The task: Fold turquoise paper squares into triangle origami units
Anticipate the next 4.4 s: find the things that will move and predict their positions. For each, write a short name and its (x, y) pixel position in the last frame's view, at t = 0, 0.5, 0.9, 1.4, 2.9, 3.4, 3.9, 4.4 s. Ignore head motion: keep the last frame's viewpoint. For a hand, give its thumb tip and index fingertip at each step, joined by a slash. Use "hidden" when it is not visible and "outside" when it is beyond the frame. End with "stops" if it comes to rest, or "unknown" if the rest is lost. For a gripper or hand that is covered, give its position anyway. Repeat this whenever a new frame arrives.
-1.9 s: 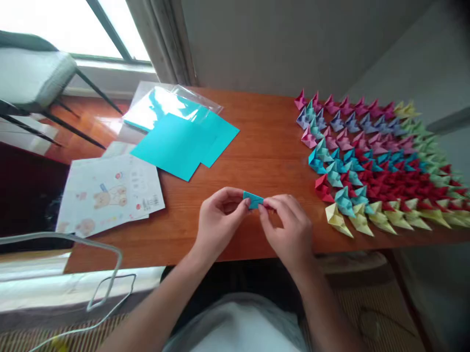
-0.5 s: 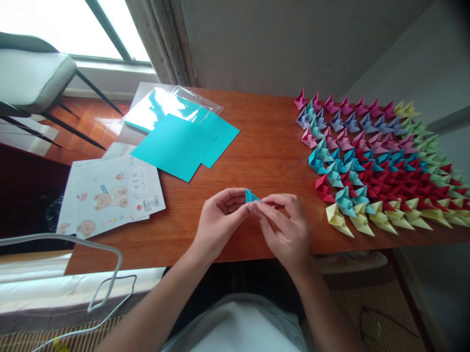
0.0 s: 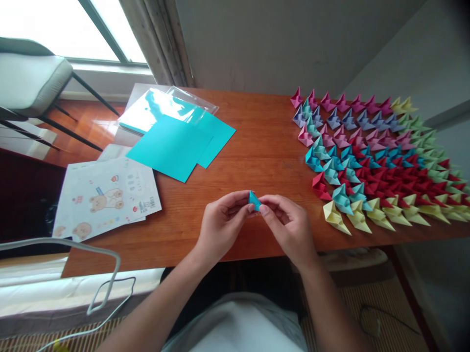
turquoise origami boat: (254, 200) (259, 205) (260, 204) (261, 207) (262, 209) (258, 208) (264, 210) (267, 213)
left hand: (259, 208)/(254, 196) (262, 212)/(260, 211) (261, 215)/(263, 213) (262, 212)/(260, 210) (257, 214)/(261, 198) (262, 214)/(261, 214) (263, 215)/(265, 211) (261, 218)/(266, 217)
right hand: (261, 208)/(257, 205) (263, 206)/(260, 206) (260, 204)/(259, 207) (267, 197)/(263, 208) (261, 205)/(260, 210) (264, 213)/(266, 221) (269, 215)/(271, 226) (270, 216)/(270, 221)

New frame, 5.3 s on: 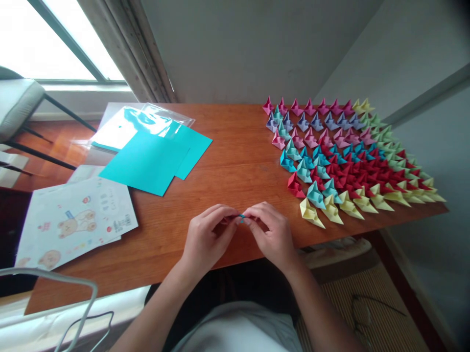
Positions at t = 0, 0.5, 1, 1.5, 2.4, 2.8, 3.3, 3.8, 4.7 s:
turquoise origami boat: (242, 216) (241, 215) (240, 215) (241, 222) (239, 221) (233, 216) (232, 210) (234, 213) (316, 140)
left hand: (237, 219)/(240, 220) (233, 217)/(240, 217) (233, 218)/(239, 217) (236, 219)/(242, 220) (234, 219)/(240, 220) (227, 212)/(228, 210) (218, 205)/(217, 203) (227, 212)/(229, 211) (227, 215)/(233, 213)
right hand: (246, 219)/(242, 221) (247, 217)/(242, 218) (245, 219)/(240, 217) (246, 220)/(243, 222) (246, 219)/(242, 220) (251, 216)/(250, 218) (256, 212)/(253, 215) (248, 215)/(245, 210) (326, 136)/(325, 143)

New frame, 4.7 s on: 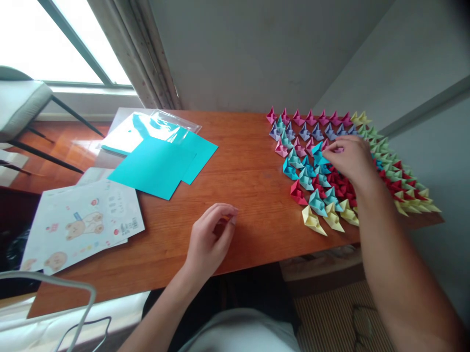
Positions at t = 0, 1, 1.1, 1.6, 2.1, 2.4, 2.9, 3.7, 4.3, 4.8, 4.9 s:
turquoise origami boat: (318, 150) (311, 157) (311, 158) (308, 162) stops
turquoise paper square: (152, 166) (152, 166) (152, 166) (152, 166) (151, 167) (168, 182) (234, 209) (236, 232) (234, 217) (234, 214) (234, 213)
left hand: (233, 220)/(239, 218) (234, 220)/(240, 220) (234, 221)/(240, 220) (234, 222)/(241, 221) (197, 199)/(193, 183) (211, 233)/(202, 207) (248, 276)/(250, 250) (218, 261)/(225, 256) (219, 247)/(228, 227) (254, 257)/(250, 226) (254, 256)/(250, 225)
right hand: (328, 146)/(326, 153) (318, 154)/(315, 154) (317, 153)/(315, 154) (314, 152)/(312, 151) (239, 205)/(229, 197) (231, 212)/(225, 197) (247, 213)/(245, 192) (265, 251)/(257, 253) (255, 220)/(253, 217) (256, 205)/(252, 197) (256, 206)/(253, 196)

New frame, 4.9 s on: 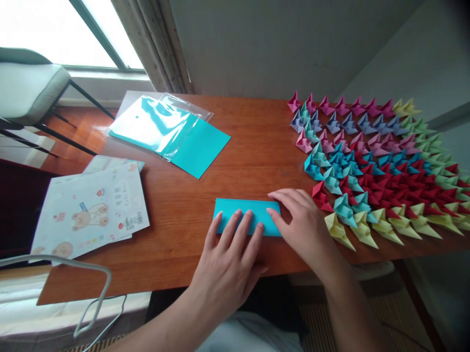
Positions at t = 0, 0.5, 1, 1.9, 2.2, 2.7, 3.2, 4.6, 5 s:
left hand: (266, 265)/(263, 229) (267, 263)/(263, 225) (266, 263)/(262, 224) (227, 216)/(221, 185) (225, 211)/(219, 187) (228, 217)/(219, 213) (224, 212)/(215, 209) (225, 215)/(219, 214) (225, 215)/(219, 213)
right hand: (271, 207)/(268, 196) (269, 212)/(268, 196) (265, 212)/(265, 198) (279, 211)/(279, 210) (282, 212)/(281, 212) (286, 210)/(286, 210) (287, 210)/(287, 209) stops

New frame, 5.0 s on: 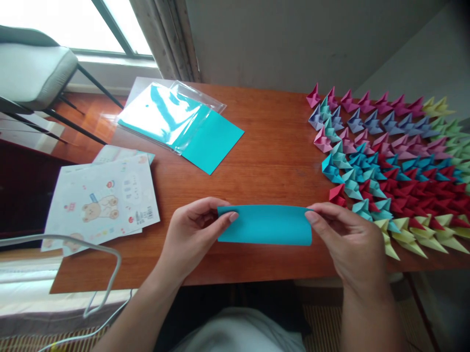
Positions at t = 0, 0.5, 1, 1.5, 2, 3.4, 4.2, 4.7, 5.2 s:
turquoise paper square: (264, 225) (264, 225) (263, 225) (263, 226) (259, 222) (260, 212) (257, 209) (259, 213) (261, 212)
left hand: (240, 215)/(233, 213) (240, 215)/(233, 213) (239, 215)/(231, 214) (237, 213)/(228, 214) (235, 210)/(229, 210) (245, 202)/(243, 203) (257, 218)/(261, 208) (256, 218)/(258, 203) (251, 220)/(254, 212)
right hand: (305, 213)/(307, 210) (306, 213)/(306, 210) (305, 214)/(305, 211) (306, 214)/(304, 212) (297, 210)/(296, 211) (270, 200)/(281, 198) (268, 210)/(263, 205) (306, 222)/(296, 204) (273, 210)/(265, 198)

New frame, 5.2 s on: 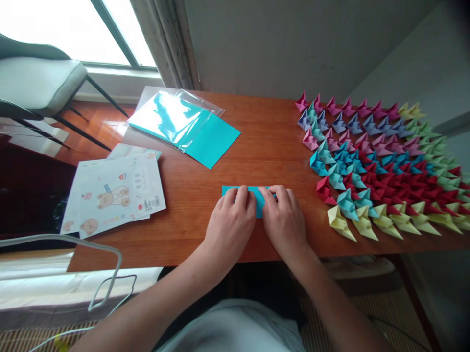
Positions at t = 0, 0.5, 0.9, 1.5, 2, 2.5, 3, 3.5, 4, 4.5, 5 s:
turquoise paper square: (256, 201) (252, 202) (252, 202) (253, 201) (252, 194) (271, 211) (269, 226) (262, 233) (263, 235) stops
left hand: (246, 208)/(249, 202) (231, 233)/(245, 215) (275, 264)/(261, 218) (266, 253)/(256, 219) (249, 224)/(253, 206) (254, 219)/(258, 220) (254, 229)/(252, 234) (252, 218)/(250, 220) (253, 218)/(251, 222) (252, 221)/(252, 224) (253, 222)/(252, 224)
right hand: (266, 200)/(259, 190) (269, 201)/(259, 189) (275, 201)/(263, 188) (273, 218)/(269, 211) (272, 216)/(268, 213) (280, 218)/(280, 219) (273, 214)/(275, 203) (264, 217)/(265, 214) (267, 214)/(265, 215) (264, 216)/(262, 218) (264, 218)/(262, 220)

